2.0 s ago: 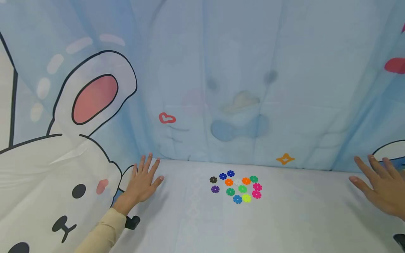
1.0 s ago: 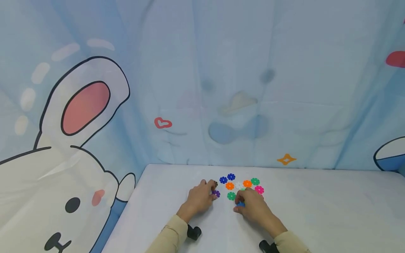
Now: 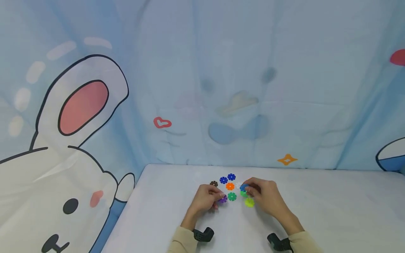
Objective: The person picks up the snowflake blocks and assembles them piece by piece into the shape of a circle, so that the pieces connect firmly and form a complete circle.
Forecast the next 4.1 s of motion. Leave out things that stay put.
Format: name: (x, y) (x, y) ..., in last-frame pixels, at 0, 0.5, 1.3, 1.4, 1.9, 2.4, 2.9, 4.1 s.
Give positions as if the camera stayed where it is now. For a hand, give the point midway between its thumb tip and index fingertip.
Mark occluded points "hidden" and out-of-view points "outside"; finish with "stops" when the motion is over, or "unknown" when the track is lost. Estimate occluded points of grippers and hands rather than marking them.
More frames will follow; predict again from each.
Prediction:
purple snowflake block: (223, 199) (238, 179) (242, 180) (243, 181) (239, 183) (231, 178) (232, 178) (238, 183)
light blue snowflake block: (244, 188) (256, 172) (250, 176) (249, 177) (245, 179) (236, 171) (237, 171) (245, 178)
yellow snowflake block: (250, 202) (250, 202) (250, 202) (250, 202) (250, 202) (249, 200) (246, 193) (252, 173)
left hand: (234, 192) (247, 176) (251, 177) (251, 177) (249, 178) (240, 175) (242, 175) (247, 179)
right hand: (255, 185) (269, 171) (262, 175) (261, 174) (257, 175) (259, 198) (258, 190) (263, 169)

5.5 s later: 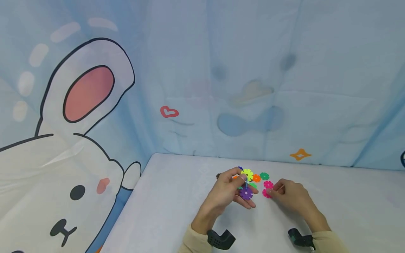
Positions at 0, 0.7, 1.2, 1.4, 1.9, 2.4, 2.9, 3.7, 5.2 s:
purple snowflake block: (246, 193) (252, 197) (254, 199) (254, 199) (252, 202) (250, 201) (247, 200) (236, 182) (251, 188)
light blue snowflake block: (246, 184) (252, 187) (254, 190) (254, 190) (253, 192) (250, 191) (246, 189) (233, 174) (245, 182)
yellow snowflake block: (247, 175) (252, 178) (254, 180) (254, 181) (255, 182) (252, 182) (249, 181) (231, 169) (242, 175)
pink snowflake block: (267, 193) (264, 184) (266, 172) (264, 174) (263, 174) (258, 175) (254, 175) (232, 161) (240, 166)
left hand: (259, 177) (262, 181) (263, 182) (264, 183) (264, 184) (262, 183) (258, 180) (243, 167) (249, 173)
right hand: (281, 190) (275, 181) (277, 170) (275, 172) (274, 171) (269, 172) (263, 172) (249, 193) (252, 200)

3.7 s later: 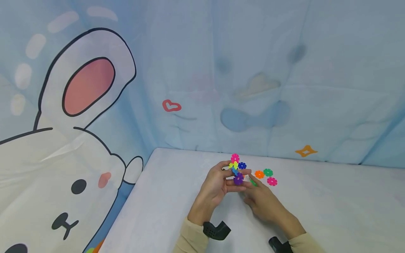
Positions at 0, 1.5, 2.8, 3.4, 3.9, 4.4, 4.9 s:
purple snowflake block: (239, 179) (254, 186) (265, 205) (263, 203) (262, 202) (264, 207) (252, 204)
light blue snowflake block: (235, 171) (248, 180) (260, 196) (259, 194) (259, 193) (259, 198) (248, 196)
yellow snowflake block: (234, 166) (245, 173) (258, 186) (257, 184) (257, 184) (255, 187) (246, 188)
pink snowflake block: (235, 158) (243, 164) (261, 177) (262, 177) (262, 177) (257, 178) (248, 180)
green snowflake block: hidden (250, 198) (268, 168) (269, 167) (268, 168) (260, 169) (251, 172)
left hand: (246, 164) (252, 170) (268, 181) (268, 180) (267, 179) (263, 176) (260, 172)
right hand: (251, 191) (255, 197) (279, 164) (282, 164) (282, 166) (274, 165) (264, 169)

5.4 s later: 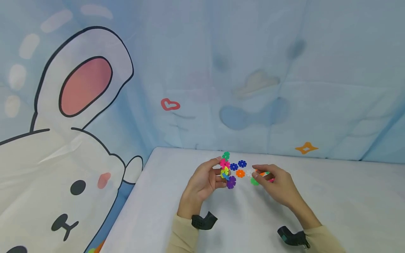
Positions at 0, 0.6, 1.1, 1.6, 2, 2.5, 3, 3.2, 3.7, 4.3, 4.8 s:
purple snowflake block: (231, 182) (236, 180) (251, 186) (259, 189) (265, 192) (277, 206) (276, 211) (273, 211) (271, 209) (270, 209) (248, 177)
light blue snowflake block: (226, 176) (230, 176) (243, 181) (250, 184) (255, 187) (266, 199) (265, 202) (263, 203) (261, 202) (259, 202) (239, 176)
yellow snowflake block: (225, 171) (224, 172) (234, 176) (240, 178) (246, 182) (255, 191) (254, 193) (253, 195) (250, 195) (249, 195) (229, 175)
pink snowflake block: (225, 164) (223, 164) (231, 168) (237, 169) (242, 172) (253, 179) (252, 181) (251, 183) (247, 183) (247, 184) (223, 168)
green snowflake block: (226, 156) (223, 156) (230, 160) (235, 161) (240, 163) (251, 170) (251, 172) (251, 173) (248, 174) (249, 175) (219, 161)
brown snowflake block: hidden hidden hidden hidden (258, 157) (263, 158) (259, 162) (257, 165) (253, 166) (250, 168) (221, 152)
left hand: (234, 158) (232, 157) (241, 161) (246, 162) (251, 164) (264, 170) (265, 172) (263, 173) (260, 173) (259, 172) (230, 156)
right hand: (262, 169) (236, 171) unknown

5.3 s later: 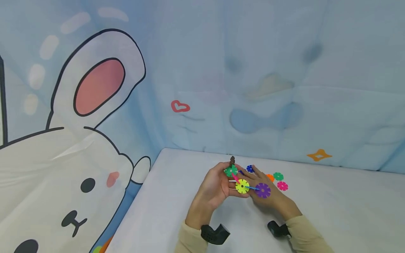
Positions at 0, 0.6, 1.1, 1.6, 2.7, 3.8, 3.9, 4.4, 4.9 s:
purple snowflake block: (263, 190) (266, 198) (267, 201) (269, 208) (263, 212) (260, 215) (262, 216) (262, 201) (263, 196)
light blue snowflake block: (252, 188) (255, 194) (256, 196) (258, 201) (254, 206) (251, 208) (253, 210) (252, 198) (253, 195)
yellow snowflake block: (242, 186) (245, 190) (246, 190) (249, 194) (245, 198) (243, 201) (245, 202) (243, 195) (243, 193)
pink snowflake block: (235, 179) (239, 181) (240, 182) (244, 185) (242, 190) (240, 194) (241, 195) (236, 188) (236, 187)
green snowflake block: (231, 171) (236, 172) (238, 173) (243, 176) (245, 182) (244, 186) (244, 186) (232, 179) (230, 179)
brown snowflake block: (232, 161) (238, 162) (240, 163) (246, 166) (248, 174) (247, 178) (246, 179) (234, 172) (230, 171)
dark blue snowflake block: (241, 171) hidden hidden (262, 158) (255, 167) (253, 171) (253, 172) (237, 163) (233, 162)
left hand: (243, 163) (251, 166) (252, 168) (259, 169) (258, 176) (258, 178) (258, 178) (249, 166) (245, 166)
right hand: (251, 179) (255, 181) (262, 182) (274, 157) (268, 165) (264, 171) (263, 170) (261, 166) (259, 195)

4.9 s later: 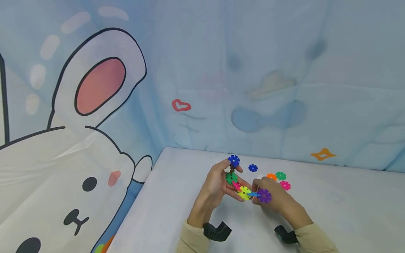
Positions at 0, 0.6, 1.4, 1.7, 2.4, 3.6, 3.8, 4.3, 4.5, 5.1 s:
purple snowflake block: (265, 196) (270, 199) (279, 204) (284, 214) (282, 218) (268, 188) (264, 197) (270, 200) (271, 199) (266, 207)
light blue snowflake block: (254, 195) (259, 197) (269, 201) (272, 210) (270, 213) (259, 190) (255, 196) (259, 198) (261, 198) (256, 204)
yellow snowflake block: (245, 193) (249, 195) (257, 199) (260, 205) (258, 209) (249, 191) (245, 195) (250, 197) (251, 198) (247, 200)
pink snowflake block: (237, 186) (241, 187) (249, 190) (252, 196) (250, 199) (240, 186) (238, 188) (242, 190) (244, 190) (242, 193)
green snowflake block: (232, 179) (236, 179) (244, 182) (249, 187) (247, 190) (233, 180) (231, 181) (238, 183) stops
brown snowflake block: (232, 170) (237, 170) (245, 173) (250, 178) (248, 180) (230, 172) (230, 172) (236, 176) (237, 175) (240, 175)
dark blue snowflake block: (234, 161) (240, 162) (247, 164) (254, 169) (253, 170) (230, 164) (231, 164) (238, 166) stops
orange snowflake block: (260, 195) (262, 195) (265, 161) (265, 162) (264, 166) (234, 156) (236, 157) (241, 159) (243, 159) (247, 161)
white snowflake block: (261, 176) (261, 176) (261, 176) (261, 176) (261, 176) hidden hidden (268, 182) (269, 182) (267, 163)
left hand: (247, 165) (251, 165) (261, 167) (266, 172) (265, 174) (244, 165) (244, 166) (249, 166) (250, 165) (252, 165)
right hand: (262, 195) (267, 193) (276, 161) (276, 161) (274, 165) (269, 179) (269, 182) (272, 183) (276, 183) (277, 162)

